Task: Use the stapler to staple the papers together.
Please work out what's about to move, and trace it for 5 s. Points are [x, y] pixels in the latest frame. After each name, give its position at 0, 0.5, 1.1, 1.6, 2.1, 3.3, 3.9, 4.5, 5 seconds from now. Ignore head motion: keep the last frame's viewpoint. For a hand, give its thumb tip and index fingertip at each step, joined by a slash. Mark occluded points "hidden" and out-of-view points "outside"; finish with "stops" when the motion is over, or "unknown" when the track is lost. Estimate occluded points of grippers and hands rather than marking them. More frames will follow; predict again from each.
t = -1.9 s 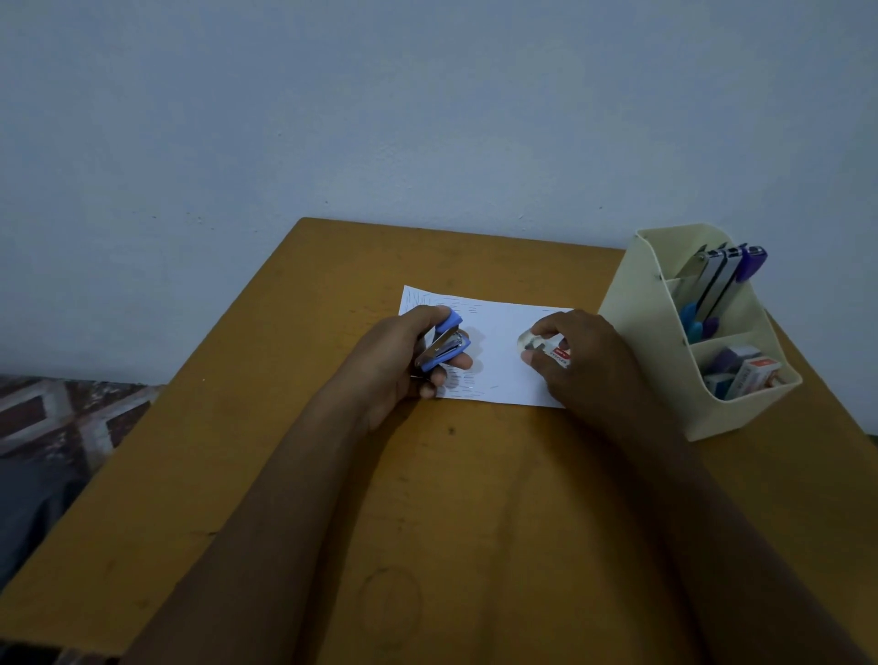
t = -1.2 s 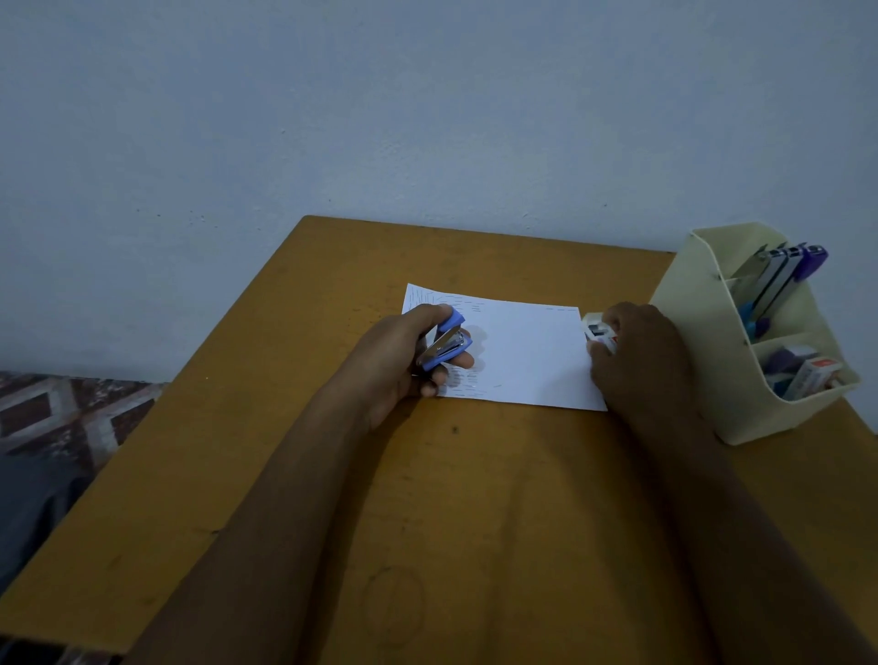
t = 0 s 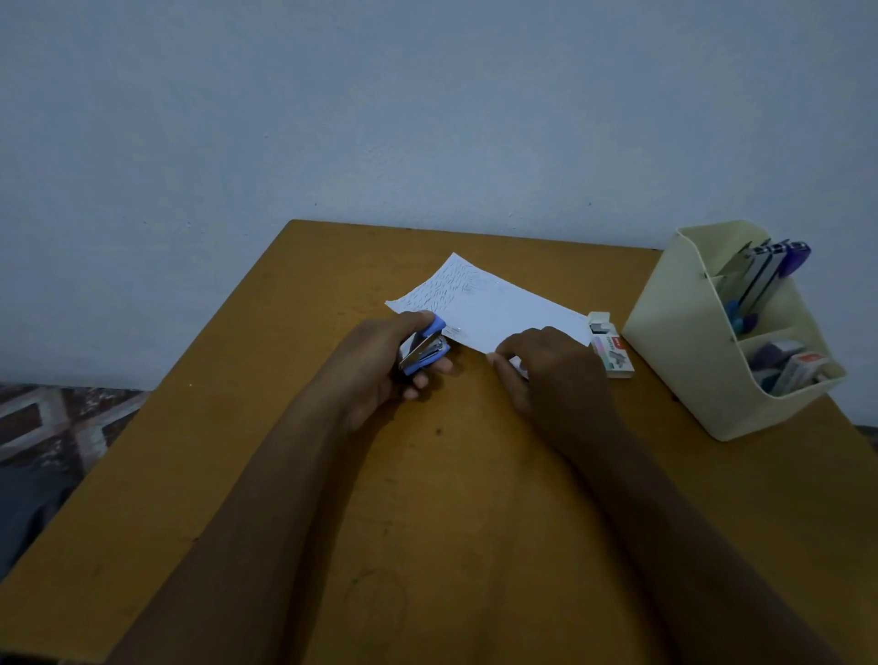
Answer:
small periwinkle stapler: [423, 347] [430, 350] [432, 353] [445, 366] [457, 365] [429, 347] [431, 347] [433, 360] [429, 360]
handwritten white papers: [488, 314] [486, 313] [480, 315] [482, 315] [482, 315] [492, 320] [474, 319] [465, 319] [467, 322]
left hand: [429, 313]/[448, 334] [435, 313]/[457, 345] [440, 316]/[452, 350] [456, 331]/[462, 355] [469, 339]/[472, 372] [442, 362]/[430, 371] [449, 357]/[429, 362] [461, 312]/[440, 348] [462, 326]/[452, 347]
right hand: [493, 358]/[502, 355] [481, 354]/[492, 358] [474, 366]/[484, 366] [471, 362]/[468, 344] [481, 356]/[477, 348] [497, 377]/[498, 368] [473, 381]/[473, 372] [463, 381]/[463, 373] [454, 381]/[452, 376]

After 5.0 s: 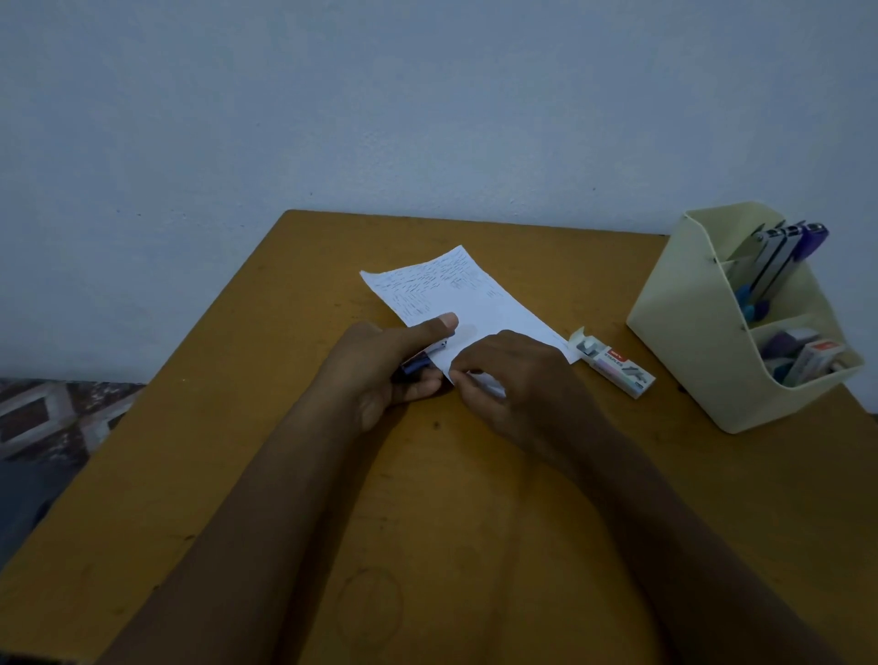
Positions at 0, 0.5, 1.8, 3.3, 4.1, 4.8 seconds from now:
small periwinkle stapler: [425, 352] [427, 348] [409, 342] [408, 352] [415, 348] [411, 340]
handwritten white papers: [464, 313] [458, 324] [484, 349] [493, 346] stops
left hand: [459, 316]/[450, 338] [460, 313]/[454, 346] [439, 310]/[451, 330] [444, 332]/[430, 361] [446, 320]/[441, 353] [440, 302]/[445, 336]
right hand: [451, 374]/[449, 368] [448, 385]/[441, 371] [535, 316]/[549, 293] [529, 335]/[529, 308] stops

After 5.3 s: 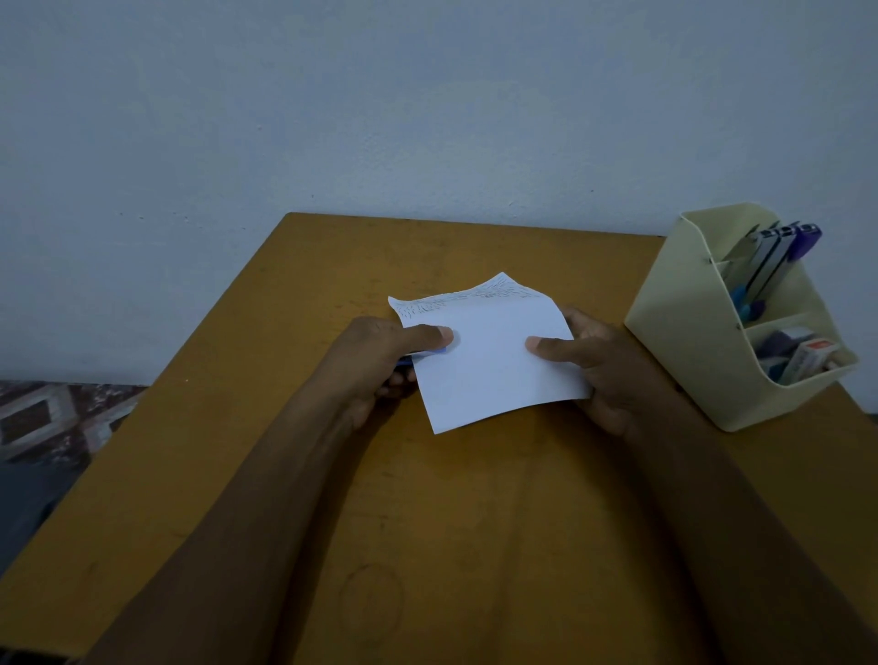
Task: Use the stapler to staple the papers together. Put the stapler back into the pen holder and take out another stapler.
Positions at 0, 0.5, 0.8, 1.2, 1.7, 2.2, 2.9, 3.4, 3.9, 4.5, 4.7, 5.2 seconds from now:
small periwinkle stapler: [414, 355] [413, 348] [397, 327] [392, 306] [405, 310] [399, 310] [396, 318] [423, 323] [442, 320] [661, 245] [777, 240] [766, 236]
handwritten white papers: [488, 352] [493, 344] [487, 335] [467, 341] [451, 355] [459, 351] [469, 345] [469, 348] [475, 353] stops
left hand: [448, 332]/[437, 360] [447, 310]/[429, 354] [396, 281]/[378, 302] [408, 303]/[388, 299] [408, 314]/[400, 292] [399, 312]/[392, 291] [410, 318]/[387, 333] [415, 330]/[419, 309] [435, 324]/[442, 307] [643, 251]/[653, 200] [759, 243]/[765, 196] [762, 243]/[761, 208]
right hand: [525, 339]/[522, 308] [526, 338]/[527, 309] [524, 325]/[554, 294] [478, 356]/[513, 331] [464, 379]/[473, 344] [481, 394]/[467, 363] [468, 365]/[481, 328] [475, 368]/[482, 331] [491, 355]/[501, 324] [713, 288]/[721, 273] [779, 294]/[805, 264] [749, 304]/[780, 265]

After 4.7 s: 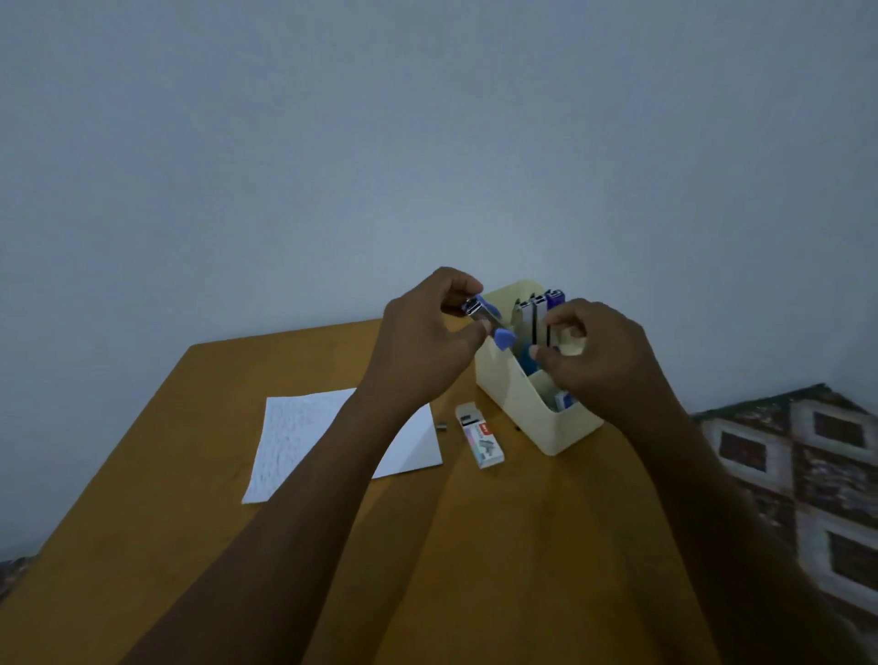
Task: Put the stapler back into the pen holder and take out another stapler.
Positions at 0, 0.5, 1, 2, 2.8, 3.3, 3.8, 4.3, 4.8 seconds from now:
small periwinkle stapler: [487, 321] [510, 310] [506, 326] stops
long bright blue stapler: [524, 333] [524, 333] [524, 333] [497, 267] [329, 408] [332, 413] [332, 411] [338, 421] [331, 417]
left hand: [490, 321]/[483, 290] [517, 313]/[511, 288] [513, 324]/[509, 302] [464, 225]/[461, 232] [321, 417]/[328, 430] [329, 413]/[338, 416] [326, 415]/[335, 417] [338, 416]/[343, 426] [325, 406]/[327, 408]
right hand: [530, 348]/[544, 322] [529, 355]/[547, 322] [526, 356]/[544, 321] [493, 288]/[507, 266] [336, 400]/[331, 397] [347, 401]/[344, 400] [358, 398]/[346, 396] [361, 405]/[349, 413] [356, 410]/[361, 401]

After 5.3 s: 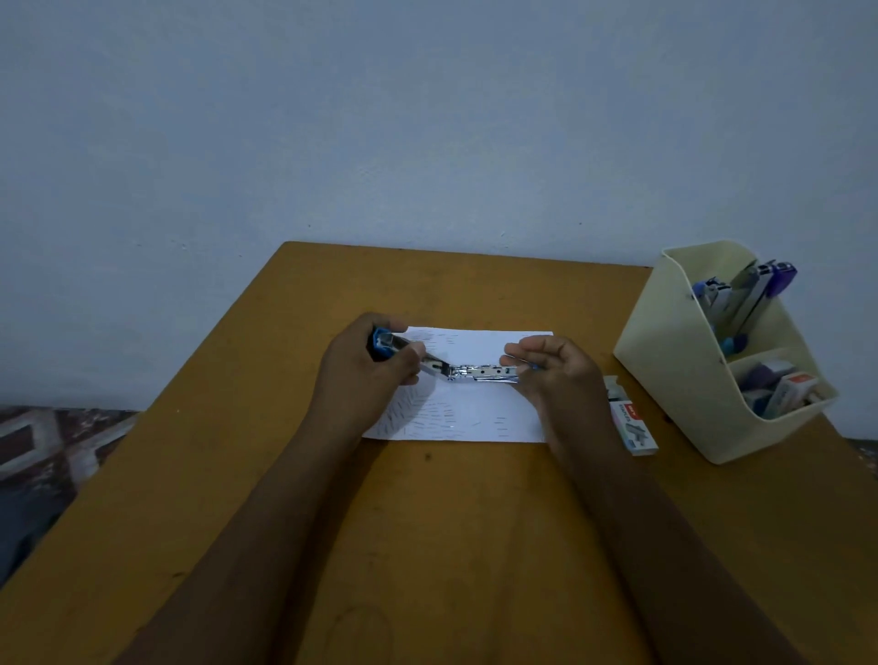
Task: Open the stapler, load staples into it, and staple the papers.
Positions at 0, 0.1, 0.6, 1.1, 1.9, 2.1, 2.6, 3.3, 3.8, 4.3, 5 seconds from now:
long bright blue stapler: [451, 370] [452, 372] [448, 379] [476, 394] [503, 367] [500, 370] [499, 382] [498, 383] [491, 377] [487, 384] [474, 428]
left hand: [419, 341]/[409, 327] [418, 349]/[409, 334] [428, 382]/[417, 362] [462, 401]/[461, 387] [496, 383]/[498, 375] [489, 387]/[482, 392] [486, 400]/[511, 331] [488, 397]/[504, 369] [482, 386]/[478, 387] [483, 362]/[486, 350] outside
right hand: [516, 367]/[515, 343] [520, 368]/[517, 343] [508, 386]/[507, 367] [529, 344]/[532, 323] [518, 346]/[511, 326] [518, 346]/[512, 326] [523, 338]/[517, 317] [525, 337]/[519, 318] [513, 350]/[518, 330] [506, 372]/[510, 354] outside

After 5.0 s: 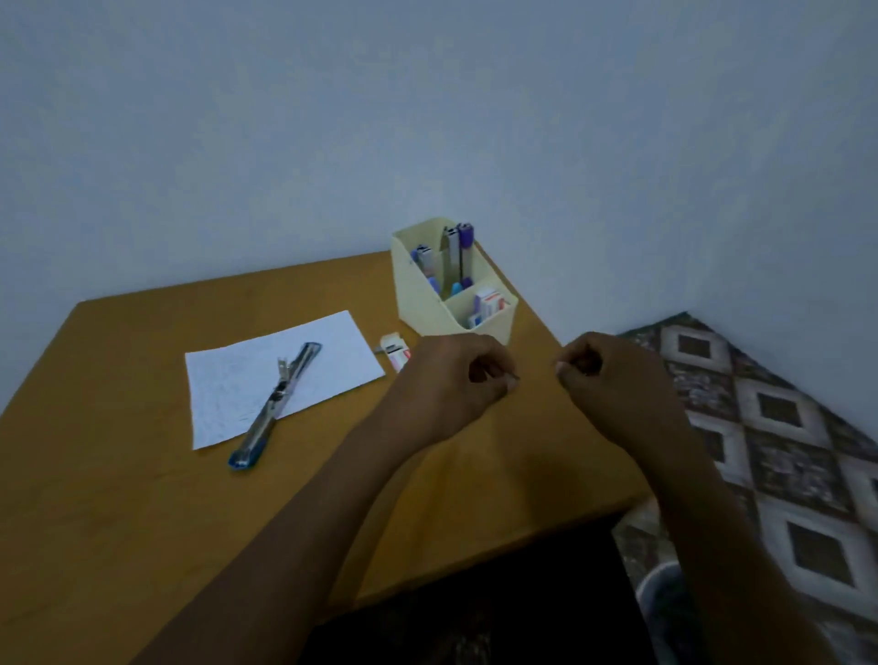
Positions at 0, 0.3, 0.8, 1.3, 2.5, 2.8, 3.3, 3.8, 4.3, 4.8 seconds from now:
long bright blue stapler: [276, 403] [276, 403] [276, 403] [276, 403] [277, 390] [283, 375] [285, 376] [286, 381] stops
handwritten white papers: [280, 376] [280, 376] [280, 376] [280, 376] [285, 365] [293, 362] [283, 359] [296, 358] stops
short strip of staples: hidden hidden hidden hidden [379, 351] [379, 348] [325, 352] [315, 374] stops
left hand: [514, 378]/[518, 369] [670, 452]/[679, 446] [783, 568]/[796, 573] [777, 534]/[793, 538] [309, 394]/[275, 375] [290, 387]/[287, 378] [282, 386]/[289, 372] [287, 388]/[298, 371] stops
right hand: [558, 359]/[554, 362] [772, 446]/[766, 451] outside [864, 553]/[854, 567] [378, 351]/[376, 343] [375, 347]/[380, 347] [330, 356]/[328, 352] [317, 377]/[310, 369] [318, 380]/[312, 370] [323, 385]/[313, 372]

